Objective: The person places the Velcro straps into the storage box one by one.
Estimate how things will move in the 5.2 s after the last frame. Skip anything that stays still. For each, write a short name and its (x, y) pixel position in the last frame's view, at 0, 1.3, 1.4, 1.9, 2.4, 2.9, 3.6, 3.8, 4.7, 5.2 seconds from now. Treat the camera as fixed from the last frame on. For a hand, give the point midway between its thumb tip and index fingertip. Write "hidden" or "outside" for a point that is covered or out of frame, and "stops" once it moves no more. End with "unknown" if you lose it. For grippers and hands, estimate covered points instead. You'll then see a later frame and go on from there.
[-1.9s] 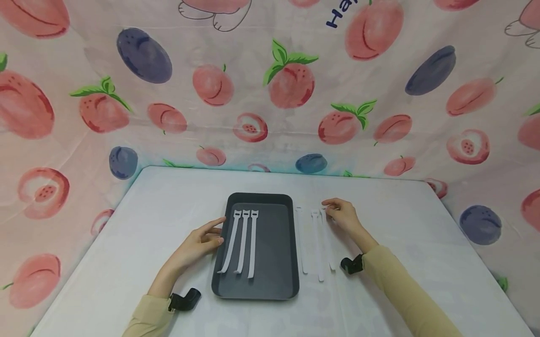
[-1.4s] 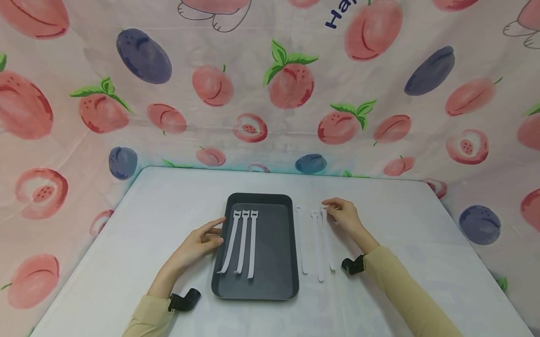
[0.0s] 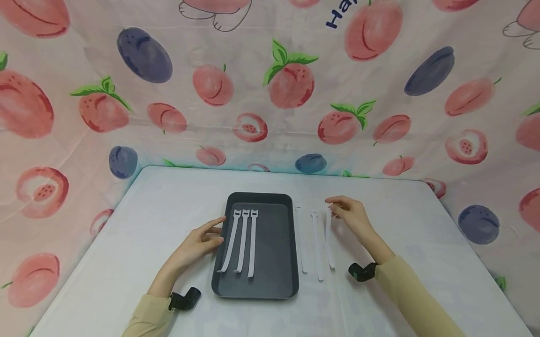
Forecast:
white Velcro strap: (328, 238) (332, 239) (332, 239) (333, 241) (335, 242) (339, 247) (316, 247) (313, 249) (292, 246) (276, 240)
right hand: (331, 203) (339, 205) (339, 206) (339, 205) (341, 204) (343, 202) (326, 202) (322, 202) (300, 197) (288, 194)

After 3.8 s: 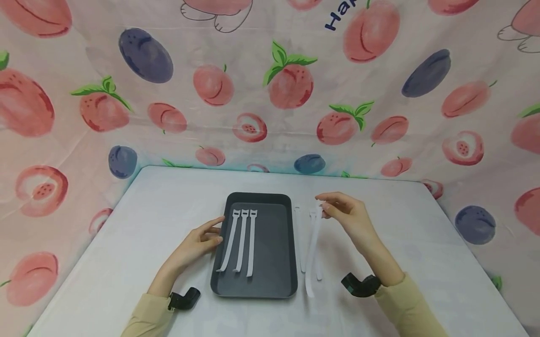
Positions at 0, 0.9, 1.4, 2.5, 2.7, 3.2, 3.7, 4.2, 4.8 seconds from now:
white Velcro strap: (312, 248) (291, 245) (275, 239) (269, 240) (267, 239) (265, 241) stops
right hand: (321, 201) (299, 197) (287, 193) (276, 200) (274, 199) (269, 202) (266, 208) (267, 211) (266, 213)

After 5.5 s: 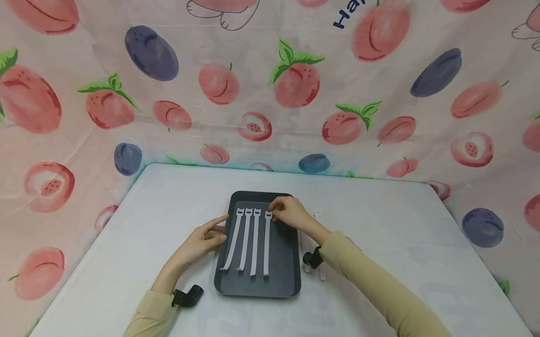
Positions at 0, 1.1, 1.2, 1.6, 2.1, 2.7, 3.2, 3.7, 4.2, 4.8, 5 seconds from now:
white Velcro strap: (321, 269) (321, 269) (321, 269) (321, 269) (321, 269) (321, 269) (321, 269) (321, 269) (321, 269) (321, 269) (320, 244)
right hand: (272, 210) (286, 204) (287, 205) (291, 206) (301, 207) (314, 207) (323, 205) (326, 207) stops

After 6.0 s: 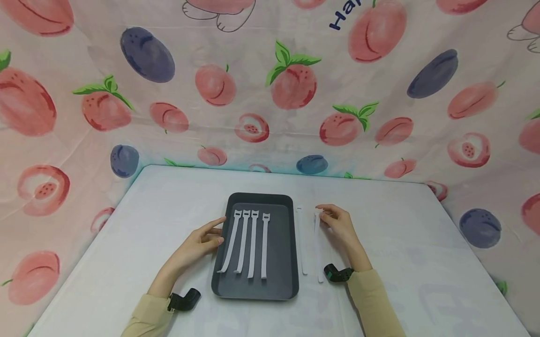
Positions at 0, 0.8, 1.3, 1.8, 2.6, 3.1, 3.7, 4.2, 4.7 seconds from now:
white Velcro strap: (317, 246) (319, 244) (320, 242) (321, 242) (321, 241) (319, 241) (315, 243) (310, 245) (303, 247)
right hand: (320, 210) (322, 205) (322, 203) (322, 202) (324, 199) (323, 199) (318, 199) (313, 201) (307, 202)

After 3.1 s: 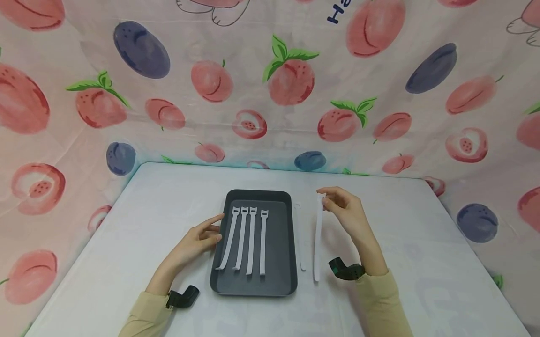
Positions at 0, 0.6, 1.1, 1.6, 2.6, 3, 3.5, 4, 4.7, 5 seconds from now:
white Velcro strap: (317, 238) (313, 240) (308, 242) (301, 244) (281, 244) (278, 244) (273, 245) stops
right hand: (321, 196) (316, 196) (311, 198) (305, 199) (284, 199) (279, 200) (275, 204) stops

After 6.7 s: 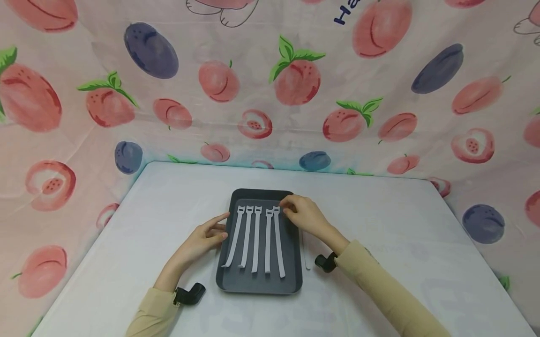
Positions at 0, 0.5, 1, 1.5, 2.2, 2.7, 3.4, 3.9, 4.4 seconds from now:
right hand: (283, 208) (288, 208) (299, 209) (310, 204) (311, 199) (305, 199) stops

